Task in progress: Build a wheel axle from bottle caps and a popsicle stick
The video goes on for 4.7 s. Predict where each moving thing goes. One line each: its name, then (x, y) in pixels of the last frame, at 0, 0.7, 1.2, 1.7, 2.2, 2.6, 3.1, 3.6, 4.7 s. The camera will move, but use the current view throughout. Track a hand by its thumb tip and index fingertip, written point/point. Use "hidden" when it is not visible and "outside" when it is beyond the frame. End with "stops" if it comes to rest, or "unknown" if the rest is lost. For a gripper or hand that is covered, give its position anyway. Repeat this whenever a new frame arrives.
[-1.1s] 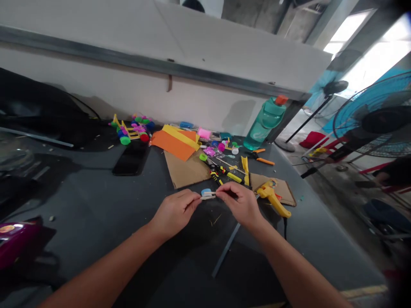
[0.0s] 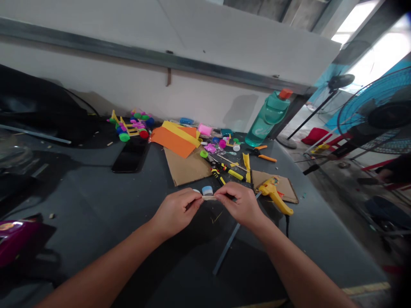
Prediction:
left hand: (201, 200)/(203, 204) (200, 197)/(201, 203) (200, 196)/(201, 201) (199, 196)/(201, 199) (199, 196)/(201, 199) (199, 196)/(201, 198) (200, 195)/(201, 199) (202, 197)/(202, 201) (199, 195)/(202, 191)
right hand: (217, 194)/(215, 199) (219, 196)/(213, 195) (223, 193)/(215, 190) (229, 184)/(225, 190) (223, 189)/(222, 191) (229, 185)/(228, 198) (220, 191)/(220, 181) (215, 194)/(212, 189) (214, 193)/(213, 188)

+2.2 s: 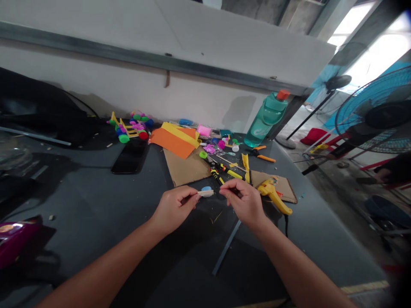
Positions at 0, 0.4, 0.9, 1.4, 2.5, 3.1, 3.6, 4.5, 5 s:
right hand: (222, 189)/(221, 191) (228, 185)/(227, 198) (219, 191)/(219, 181) (214, 194)/(212, 190) stops

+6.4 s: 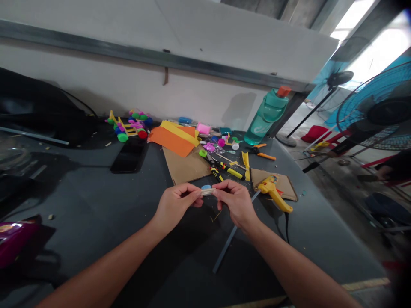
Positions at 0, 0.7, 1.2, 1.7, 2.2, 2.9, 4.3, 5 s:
left hand: (202, 192)/(203, 194) (200, 196)/(205, 192) (199, 194)/(202, 187) (194, 186)/(190, 187) (187, 184)/(186, 204) (199, 190)/(199, 187) stops

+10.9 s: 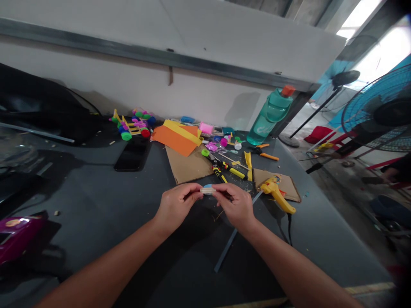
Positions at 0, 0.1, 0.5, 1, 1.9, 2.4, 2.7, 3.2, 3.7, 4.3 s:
short wooden popsicle stick piece: (207, 191) (207, 191) (208, 191) (208, 191) (210, 187) (210, 187) (208, 190) (207, 187) (202, 183) (200, 181)
left hand: (202, 193)/(203, 190) (201, 193)/(204, 191) (201, 193)/(203, 193) (201, 193)/(203, 193) (186, 183)/(190, 198) (200, 189)/(200, 189) (203, 188)/(203, 192) (201, 185)/(200, 190) (198, 183)/(196, 189) (195, 180)/(193, 185)
right hand: (215, 192)/(211, 189) (215, 192)/(211, 189) (215, 192)/(211, 191) (215, 193)/(211, 192) (217, 189)/(214, 184) (217, 190)/(214, 185) (215, 191)/(212, 186) (211, 194)/(210, 188) (245, 177)/(239, 188) (220, 187)/(219, 186)

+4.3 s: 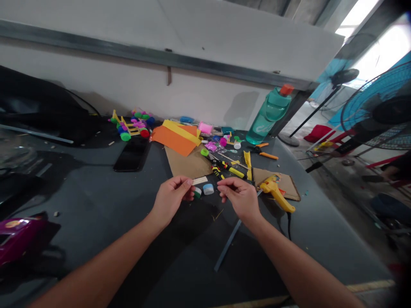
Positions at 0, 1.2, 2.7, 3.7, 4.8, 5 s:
short wooden popsicle stick piece: (200, 181) (185, 177) (185, 177) hidden (185, 176) (184, 175)
left hand: (195, 180)/(193, 185) (212, 196)/(212, 189) (207, 200)/(201, 208) unknown
right hand: (219, 186)/(219, 185) (234, 174)/(202, 180) (229, 181)/(225, 175) (229, 183)/(221, 182) (227, 184)/(220, 183) (226, 185)/(219, 184)

